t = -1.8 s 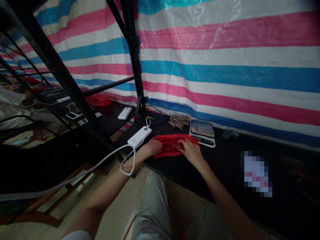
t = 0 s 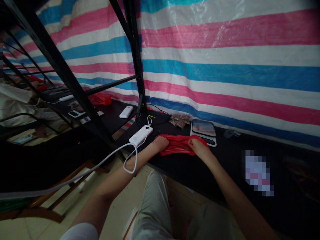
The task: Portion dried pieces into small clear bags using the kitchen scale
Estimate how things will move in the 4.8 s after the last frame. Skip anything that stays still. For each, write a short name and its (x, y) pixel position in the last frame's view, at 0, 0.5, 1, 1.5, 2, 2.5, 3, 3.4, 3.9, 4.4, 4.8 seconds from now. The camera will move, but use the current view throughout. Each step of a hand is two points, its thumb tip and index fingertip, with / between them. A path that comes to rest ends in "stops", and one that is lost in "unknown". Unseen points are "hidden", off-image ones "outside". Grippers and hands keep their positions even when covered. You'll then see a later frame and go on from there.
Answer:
red plastic bag: (179, 145) (179, 145) (178, 149) (179, 150) (178, 150) (175, 148) (173, 146) stops
left hand: (166, 144)/(165, 146) (178, 148)/(174, 149) (178, 160)/(173, 160) (178, 159)/(173, 160) (178, 159)/(172, 160) (168, 140)/(164, 144) (169, 142)/(164, 145) (169, 142)/(166, 145) (169, 142)/(165, 145) stops
right hand: (188, 144)/(187, 145) (183, 149)/(181, 151) (185, 151)/(183, 152) (185, 152)/(182, 152) (185, 151)/(181, 150) (185, 150)/(180, 149) (177, 144)/(175, 144) (171, 144)/(169, 145) stops

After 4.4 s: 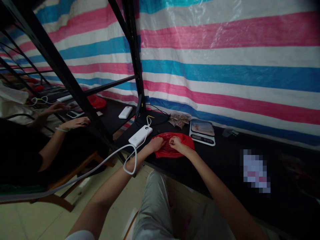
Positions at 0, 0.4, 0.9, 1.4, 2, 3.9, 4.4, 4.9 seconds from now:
red plastic bag: (171, 145) (171, 145) (174, 145) (175, 146) (175, 146) (175, 146) (169, 139) (177, 144)
left hand: (166, 142)/(163, 145) (166, 142)/(163, 145) (166, 142)/(163, 146) (171, 132)/(174, 133) (167, 134)/(170, 137) (195, 127)/(189, 130) (173, 129)/(167, 134) unknown

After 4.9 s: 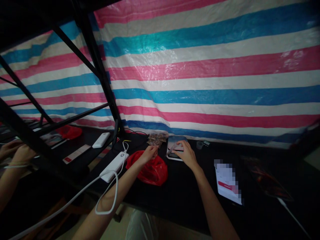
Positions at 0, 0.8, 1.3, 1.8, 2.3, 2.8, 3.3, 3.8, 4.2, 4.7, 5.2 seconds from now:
small clear zip bag: (174, 147) (171, 150) (168, 152) (171, 147) (172, 149) (172, 150) (170, 152) stops
right hand: (174, 150)/(177, 145) (169, 156)/(171, 148) (170, 156)/(171, 150) (168, 152)/(172, 146) (169, 152)/(171, 142) (169, 153)/(170, 144) stops

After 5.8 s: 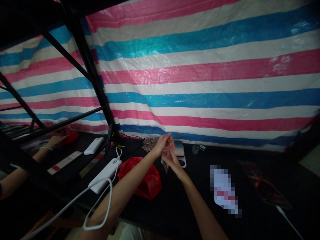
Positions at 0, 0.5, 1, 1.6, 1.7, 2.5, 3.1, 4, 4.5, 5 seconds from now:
small clear zip bag: (166, 159) (167, 158) (167, 159) (167, 159) (167, 159) (190, 154) (186, 156) (173, 160) stops
left hand: (171, 133)/(173, 142) (172, 133)/(174, 144) (172, 134)/(178, 145) (170, 134)/(178, 140) (171, 134)/(178, 140) (181, 173)/(190, 172) (192, 190)/(190, 186) (171, 156)/(171, 154) (173, 154)/(171, 153) (171, 162)/(171, 160)
right hand: (163, 156)/(163, 147) (163, 156)/(164, 146) (163, 156)/(164, 147) (163, 156)/(163, 147) (163, 156)/(164, 147) (189, 147)/(190, 141) (182, 153)/(183, 146) (172, 158)/(171, 150) (179, 153)/(176, 153) (181, 153)/(180, 152)

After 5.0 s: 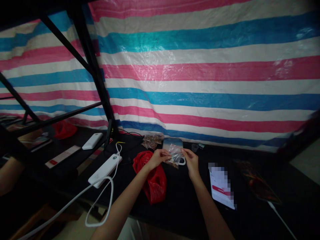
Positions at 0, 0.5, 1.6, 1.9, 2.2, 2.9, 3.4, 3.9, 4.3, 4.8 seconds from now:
red plastic bag: (152, 177) (152, 177) (152, 177) (152, 177) (152, 177) (152, 177) (145, 182) (148, 177) (149, 175) (147, 183)
small clear zip bag: (175, 155) (168, 156) (165, 162) (165, 163) (164, 165) (163, 164) (126, 150) stops
left hand: (172, 159)/(171, 157) (167, 151)/(168, 153) (162, 156)/(163, 158) (164, 159)/(165, 161) (163, 159)/(165, 161) (145, 158)/(150, 157) (144, 190)/(142, 174) (133, 195)/(135, 173) (144, 184)/(147, 173) (145, 190)/(151, 175)
right hand: (182, 150)/(180, 150) (176, 153)/(175, 153) (169, 158)/(168, 159) (167, 160)/(166, 161) (166, 160)/(166, 161) (167, 154)/(166, 156) (145, 141)/(149, 133) (164, 180)/(160, 172) (164, 181)/(157, 171) (155, 175)/(151, 171)

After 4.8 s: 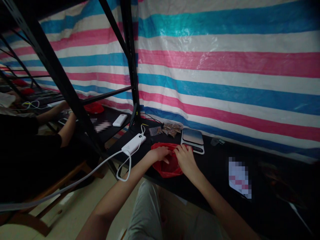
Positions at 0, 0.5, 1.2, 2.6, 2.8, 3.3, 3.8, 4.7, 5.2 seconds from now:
red plastic bag: (169, 161) (170, 156) (171, 154) (173, 155) stops
small clear zip bag: (155, 131) (155, 131) (155, 131) (155, 131) (155, 131) (159, 128) (160, 126) (181, 141) (180, 142)
left hand: (167, 166)/(172, 156) (159, 157)/(168, 149) (161, 153)/(166, 149) (171, 142)/(173, 142) (154, 130)/(157, 130) (157, 133)/(156, 136) (158, 126)/(158, 127) (179, 140)/(177, 143) (177, 141)/(174, 146)
right hand: (178, 156)/(174, 152) (183, 163)/(176, 151) (183, 158)/(179, 152) (183, 146)/(177, 144) (194, 147)/(188, 146) (193, 152)/(188, 153) (195, 150)/(190, 151) (180, 140)/(178, 141) (177, 142)/(175, 139)

